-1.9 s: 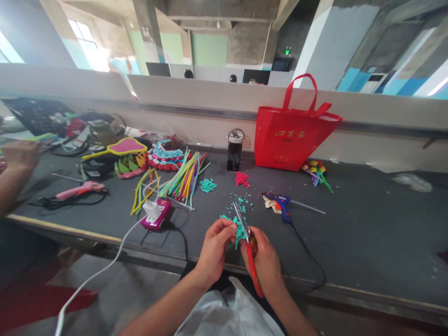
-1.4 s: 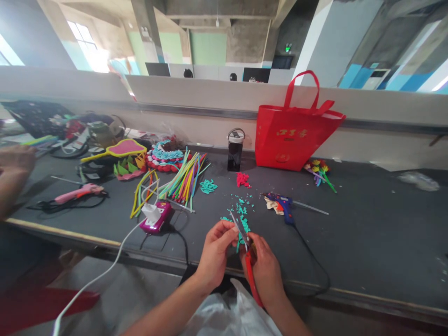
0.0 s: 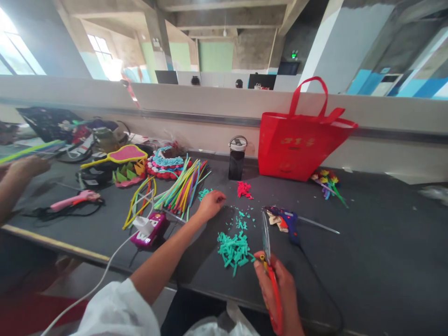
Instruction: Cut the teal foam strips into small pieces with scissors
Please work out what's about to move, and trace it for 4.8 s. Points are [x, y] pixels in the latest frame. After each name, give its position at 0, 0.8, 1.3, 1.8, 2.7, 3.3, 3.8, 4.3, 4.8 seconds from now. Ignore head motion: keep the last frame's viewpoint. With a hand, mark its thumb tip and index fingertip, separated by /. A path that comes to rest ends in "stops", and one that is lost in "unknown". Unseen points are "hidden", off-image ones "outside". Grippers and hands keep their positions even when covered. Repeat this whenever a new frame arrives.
red and yellow handled scissors: hidden [263, 263] [260, 259] [260, 238] [265, 239] [265, 239] [244, 250] stops
small teal foam strip: hidden [234, 208] [238, 217] [246, 232] [248, 235] [240, 227] [235, 225] [239, 233] [240, 234]
left hand: [222, 201]/[226, 201] [235, 208]/[234, 207] [240, 221]/[239, 220] [245, 239]/[247, 242] [246, 240]/[249, 240] [240, 231]/[240, 232] [235, 226]/[235, 229] [239, 236]/[236, 238] [241, 235]/[239, 238]

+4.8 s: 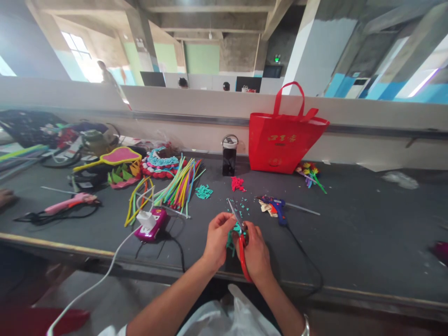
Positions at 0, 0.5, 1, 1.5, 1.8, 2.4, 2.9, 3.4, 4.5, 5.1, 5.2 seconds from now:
red and yellow handled scissors: [242, 235] [243, 236] [244, 233] [251, 226] [253, 221] [262, 219] [257, 222] [243, 237] [247, 237] [248, 234] [247, 233]
small teal foam strip: [236, 217] [238, 218] [239, 217] [237, 220] [239, 224] [244, 223] [241, 222] [236, 214] [240, 215] stops
left hand: [237, 218]/[235, 222] [239, 218]/[237, 222] [239, 216]/[238, 221] [235, 222]/[234, 227] [239, 229]/[238, 235] [240, 224]/[242, 224] [241, 224]/[240, 227] [238, 215]/[236, 218] [242, 216]/[241, 219] stops
right hand: [239, 234]/[242, 227] [240, 234]/[242, 230] [245, 234]/[243, 234] [243, 226]/[243, 221] [243, 223]/[245, 212] [250, 219]/[253, 212] [248, 221]/[250, 215] [240, 236]/[240, 224] [246, 238]/[243, 231] stops

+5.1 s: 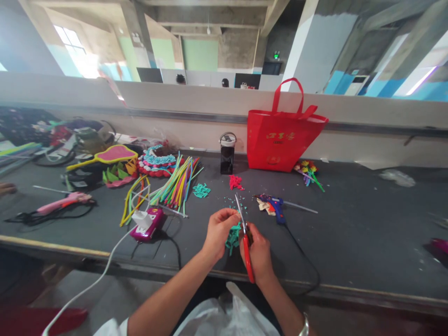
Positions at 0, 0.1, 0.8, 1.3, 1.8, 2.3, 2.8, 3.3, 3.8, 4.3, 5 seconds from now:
red and yellow handled scissors: [245, 233] [245, 232] [258, 222] [255, 222] [256, 222] [256, 227] [247, 246] [240, 245] [241, 245] [243, 244] [245, 242]
small teal foam strip: [239, 215] [239, 214] [243, 222] [240, 224] [240, 225] [238, 225] [227, 212] [232, 215] [232, 219] [235, 218] [237, 220]
left hand: [240, 215]/[240, 217] [240, 214]/[239, 216] [243, 225]/[241, 231] [238, 227]/[240, 226] [239, 230]/[242, 233] [235, 229]/[237, 232] [226, 216]/[226, 220] [233, 219]/[233, 222] [233, 220]/[233, 224] [235, 220]/[236, 224] [238, 222]/[237, 228]
right hand: [244, 235]/[241, 229] [244, 235]/[240, 228] [248, 224]/[251, 212] [244, 223]/[248, 214] [244, 223]/[248, 214] [245, 224]/[247, 217] [245, 244]/[247, 226] [241, 244]/[239, 227] [236, 242]/[235, 233] stops

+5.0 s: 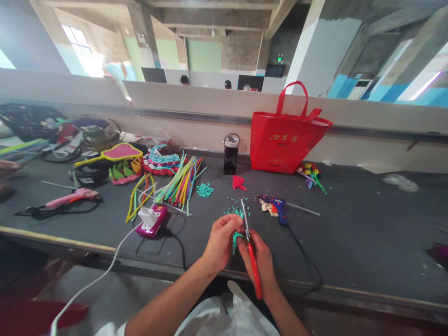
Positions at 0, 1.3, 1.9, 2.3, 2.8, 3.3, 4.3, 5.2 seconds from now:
red and yellow handled scissors: [249, 241] [250, 241] [250, 240] [250, 239] [250, 240] [256, 237] [263, 224] [261, 225]
small teal foam strip: [242, 218] [244, 219] [239, 215] [242, 215] [244, 218] [238, 216] [245, 232] [245, 232]
left hand: [242, 220]/[242, 227] [244, 223]/[242, 228] [239, 221]/[238, 227] [242, 220]/[239, 226] [244, 221]/[241, 228] [237, 215]/[237, 218] [244, 231]/[242, 235] [244, 234]/[246, 237]

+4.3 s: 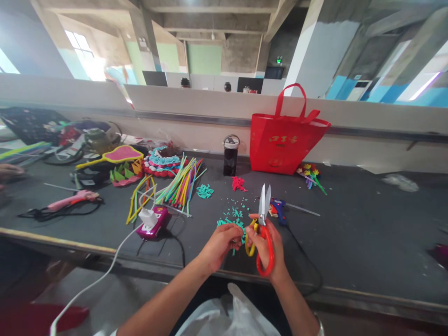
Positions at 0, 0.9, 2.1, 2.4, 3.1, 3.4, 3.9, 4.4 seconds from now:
red and yellow handled scissors: [262, 225] [260, 226] [244, 245] [260, 237] [269, 233] stops
small teal foam strip: [244, 232] [245, 233] [238, 222] [227, 207] [201, 187] hidden hidden hidden
left hand: [244, 232]/[242, 236] [244, 235]/[246, 238] [238, 221]/[237, 227] [226, 211]/[225, 212] [200, 188]/[202, 187] [217, 202]/[219, 201] [237, 215]/[237, 216] [235, 209]/[236, 208]
right hand: [249, 228]/[251, 219] [250, 230]/[251, 219] [242, 248]/[238, 235] [251, 235]/[252, 230] [261, 232]/[262, 227] stops

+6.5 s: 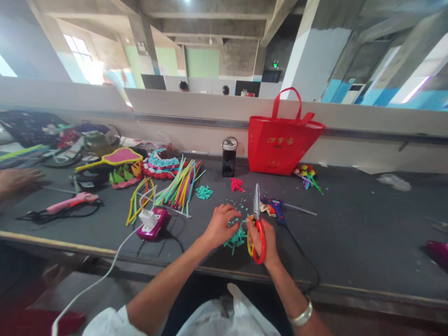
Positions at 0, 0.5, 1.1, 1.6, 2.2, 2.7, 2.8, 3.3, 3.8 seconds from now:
red and yellow handled scissors: [257, 221] [254, 226] [249, 238] [250, 238] [250, 238] [257, 234] [261, 228] [261, 220] [265, 215]
small teal foam strip: [244, 220] [239, 212] [242, 218] [243, 217] [242, 217] [241, 215] [241, 216] [243, 224] [247, 222]
left hand: [236, 223]/[241, 218] [239, 216]/[239, 216] [244, 219]/[242, 220] [244, 219]/[243, 220] [244, 219]/[243, 221] [242, 220]/[241, 221] [241, 222]/[241, 222] [242, 230]/[243, 233] [234, 221]/[236, 221]
right hand: [248, 219]/[247, 226] [246, 227]/[249, 215] [249, 239]/[249, 223] [251, 240]/[249, 226] [250, 240]/[250, 226] [249, 233]/[249, 228] [251, 228]/[251, 221] [249, 221]/[249, 209] [253, 217]/[255, 208]

